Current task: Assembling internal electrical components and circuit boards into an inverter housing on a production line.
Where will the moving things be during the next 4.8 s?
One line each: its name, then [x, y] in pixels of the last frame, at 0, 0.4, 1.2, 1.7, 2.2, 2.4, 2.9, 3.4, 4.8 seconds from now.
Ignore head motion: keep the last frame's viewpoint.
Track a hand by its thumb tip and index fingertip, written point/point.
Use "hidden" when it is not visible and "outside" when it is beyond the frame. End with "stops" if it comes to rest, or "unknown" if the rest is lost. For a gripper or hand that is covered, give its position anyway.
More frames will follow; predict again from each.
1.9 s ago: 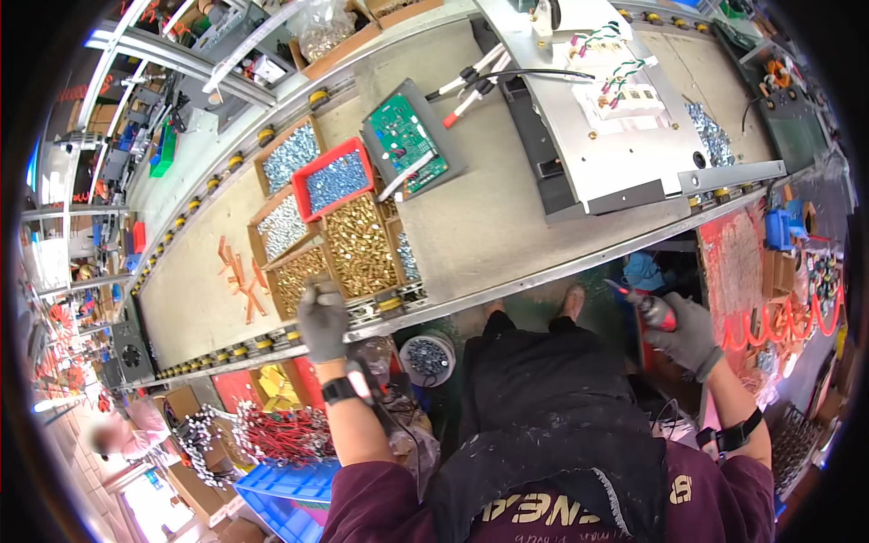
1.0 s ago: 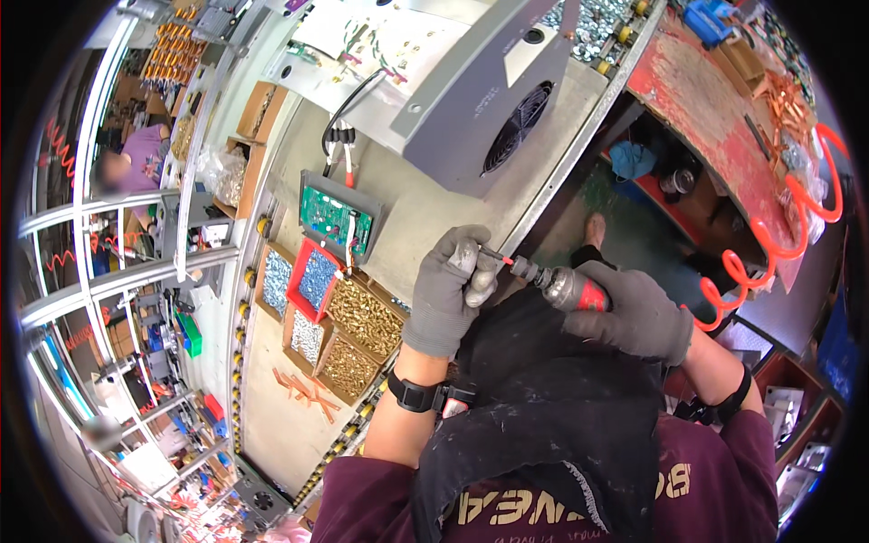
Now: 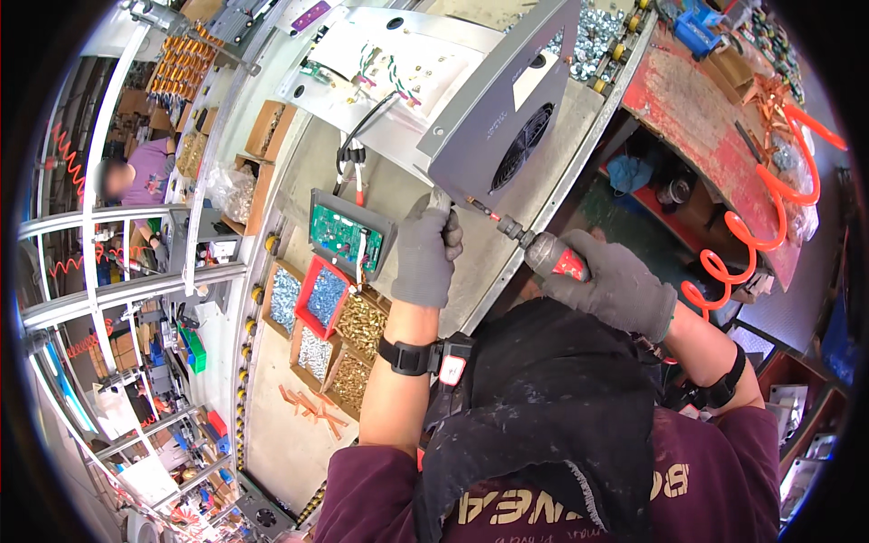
red pneumatic screwdriver: [553, 255] [601, 256] [669, 198] [658, 126] [651, 110] [648, 106] [660, 105] hidden [661, 59]
inverter housing with metal mounting plate: [441, 95] [452, 103] [452, 103] [452, 103] [437, 119] [434, 124] [422, 99] [422, 99] [439, 63]
left hand: [441, 197]/[446, 202] [499, 212]/[517, 210] [568, 131]/[579, 150] [539, 124]/[577, 150] [514, 191]/[533, 208] [480, 220]/[499, 232] [479, 306]/[478, 291] [384, 397]/[370, 406] [371, 170]/[374, 170]
right hand: [550, 297]/[563, 256] [598, 316]/[602, 253] [663, 257]/[652, 215] [644, 182]/[634, 154] [648, 167]/[640, 140] [648, 158]/[643, 131] [672, 127]/[654, 111] [676, 87]/[681, 70] outside

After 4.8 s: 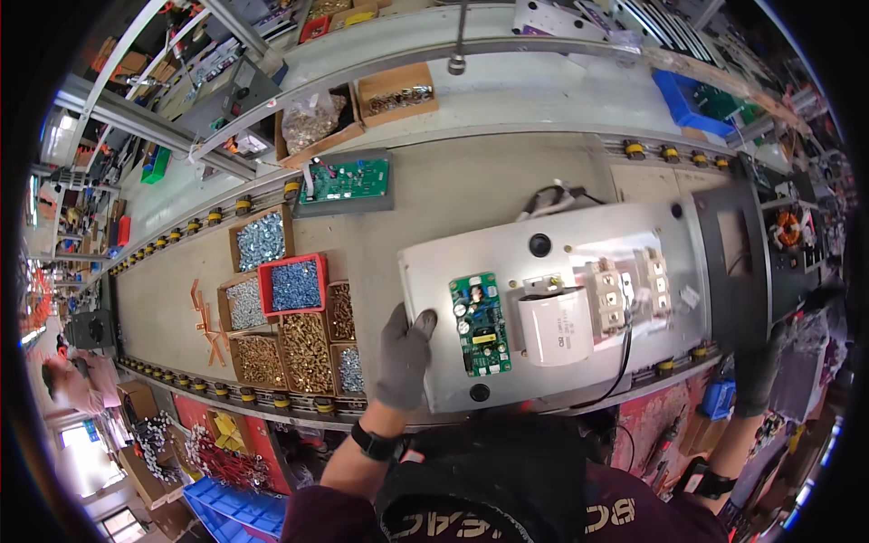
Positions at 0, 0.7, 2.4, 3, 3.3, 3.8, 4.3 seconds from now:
inverter housing with metal mounting plate: [570, 305] [510, 275] [373, 286] [370, 272] [374, 264] [363, 273] [349, 345]
left hand: [431, 314]/[431, 303] [495, 430]/[507, 419] [339, 375]/[340, 355] [327, 340]/[315, 318] [327, 348]/[306, 331] [349, 327]/[339, 305] [397, 393]/[393, 373]
right hand: [771, 335]/[764, 305] [617, 282]/[614, 273] [541, 351]/[514, 370] [526, 379]/[498, 401] [530, 363]/[498, 381] [518, 368]/[491, 378] [443, 410]/[442, 371]

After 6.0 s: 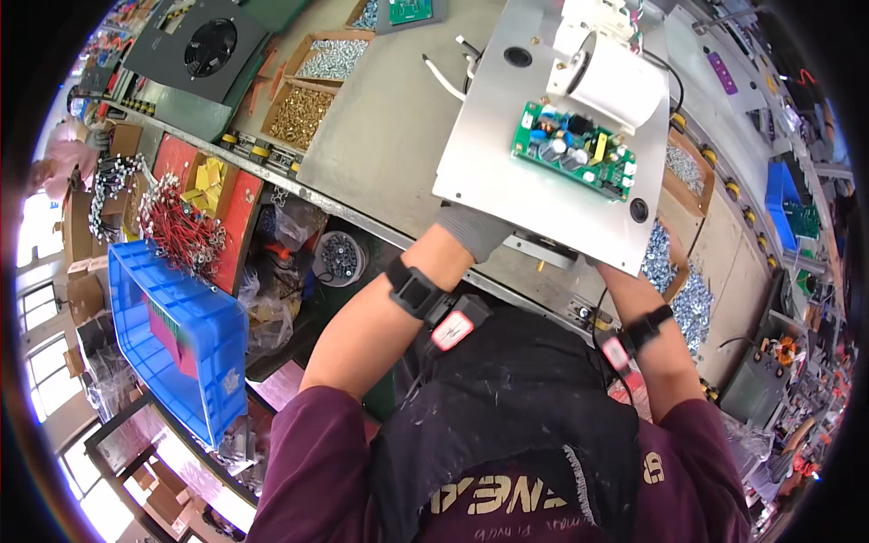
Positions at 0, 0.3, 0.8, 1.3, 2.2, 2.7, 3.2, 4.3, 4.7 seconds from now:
inverter housing with metal mounting plate: [570, 115] [553, 116] [557, 124] [522, 214] stops
red and black wire with white connector: hidden hidden hidden hidden [75, 230] [188, 98] outside [442, 244] [548, 297]
left hand: [530, 190]/[529, 163] [520, 213]/[524, 187] [318, 244]/[327, 228] [161, 235]/[159, 238] [47, 224]/[54, 212] [133, 174]/[168, 112] [271, 191]/[293, 199] [476, 345]/[489, 352] [491, 220]/[481, 212]
right hand: [553, 236]/[549, 220] [551, 230]/[549, 214] [542, 231]/[537, 212] [582, 261]/[590, 255] [315, 243]/[310, 212] [92, 127]/[113, 119] unknown

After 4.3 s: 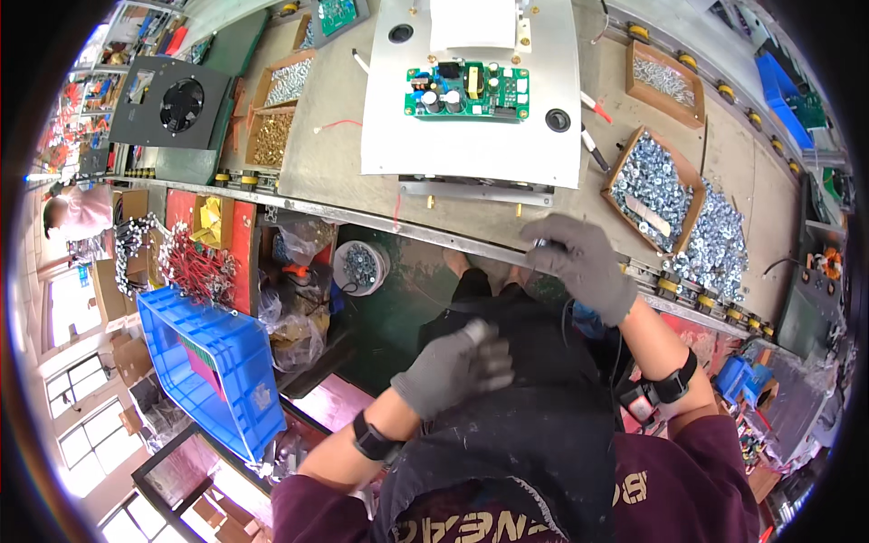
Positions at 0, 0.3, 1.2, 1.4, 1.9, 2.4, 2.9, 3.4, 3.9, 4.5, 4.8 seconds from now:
red and black wire with white connector: [396, 204] [533, 238] [521, 251] [516, 253] [497, 264] [497, 269] [502, 262] [484, 258] stops
left hand: [456, 302]/[477, 309] [458, 176]/[450, 172] [482, 191]/[470, 169] [450, 171]/[455, 151] [443, 170]/[450, 149] [455, 170]/[455, 162] [471, 182]/[475, 165] [487, 208]/[475, 183] [491, 245]/[475, 193] [474, 235]/[465, 194] [463, 225]/[463, 195]
right hand: [537, 257]/[533, 232] [540, 176]/[531, 154] [528, 172]/[519, 154] [527, 178]/[518, 162] [517, 166]/[512, 173] [535, 173]/[525, 171] [510, 186]/[499, 181] [491, 197]/[482, 192] [480, 212]/[483, 204] [489, 212]/[489, 208] [495, 206]/[486, 201]

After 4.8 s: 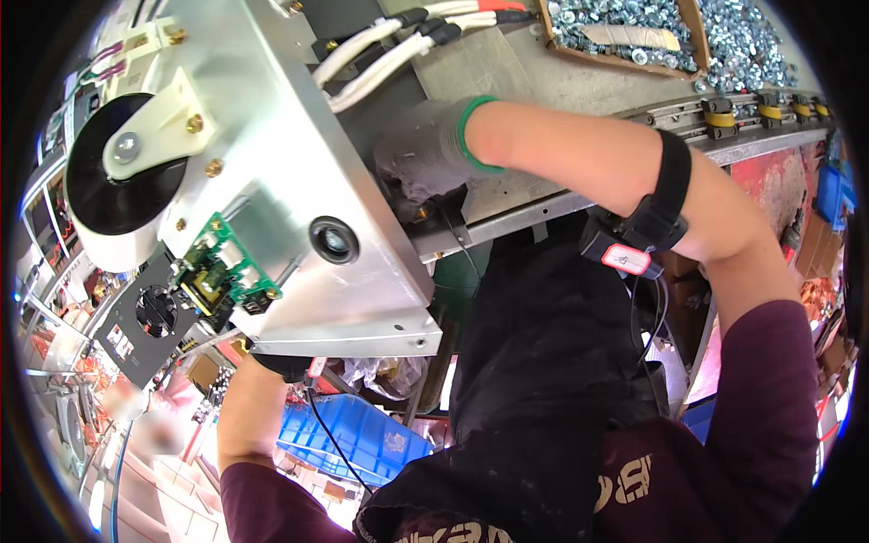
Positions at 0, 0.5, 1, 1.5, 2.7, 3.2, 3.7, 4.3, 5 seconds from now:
red and black wire with white connector: [462, 251] [456, 262] [454, 269] hidden hidden hidden hidden hidden hidden
long-shaft pneumatic socket driver: hidden hidden hidden hidden hidden hidden [378, 50] [340, 54] [334, 49]
left hand: [401, 257]/[367, 235] [399, 256]/[364, 238] [391, 256]/[352, 252] [190, 28]/[149, 78] [375, 189]/[353, 217] [367, 246]/[367, 260] [366, 247]/[364, 262] [371, 238]/[368, 253] [363, 249]/[371, 258]
right hand: [428, 186]/[418, 182] [415, 205]/[413, 193] [409, 217]/[424, 192] [433, 300]/[429, 261] unknown

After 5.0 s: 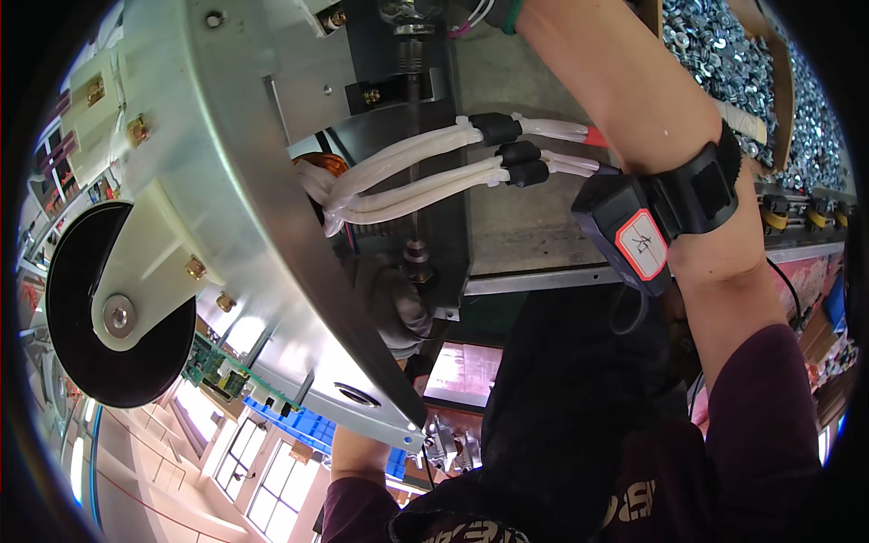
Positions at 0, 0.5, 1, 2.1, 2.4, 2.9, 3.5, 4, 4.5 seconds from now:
inverter housing with metal mounting plate: [231, 204] [231, 204] [231, 204] [231, 204] [231, 204] [231, 204] [298, 89] [299, 81] [272, 108]
red and black wire with white connector: hidden hidden hidden [385, 345] [460, 257] [431, 249] [333, 439] [344, 400] [313, 428]
long-shaft pneumatic socket driver: [411, 41] [433, 8] outside hidden hidden hidden hidden hidden hidden
left hand: [403, 282]/[405, 284] [433, 396]/[428, 377] outside/[316, 520] [499, 472]/[504, 446] [451, 237]/[473, 227] [405, 256]/[409, 252] [439, 290]/[428, 272] [318, 255]/[343, 192] [399, 300]/[383, 216]

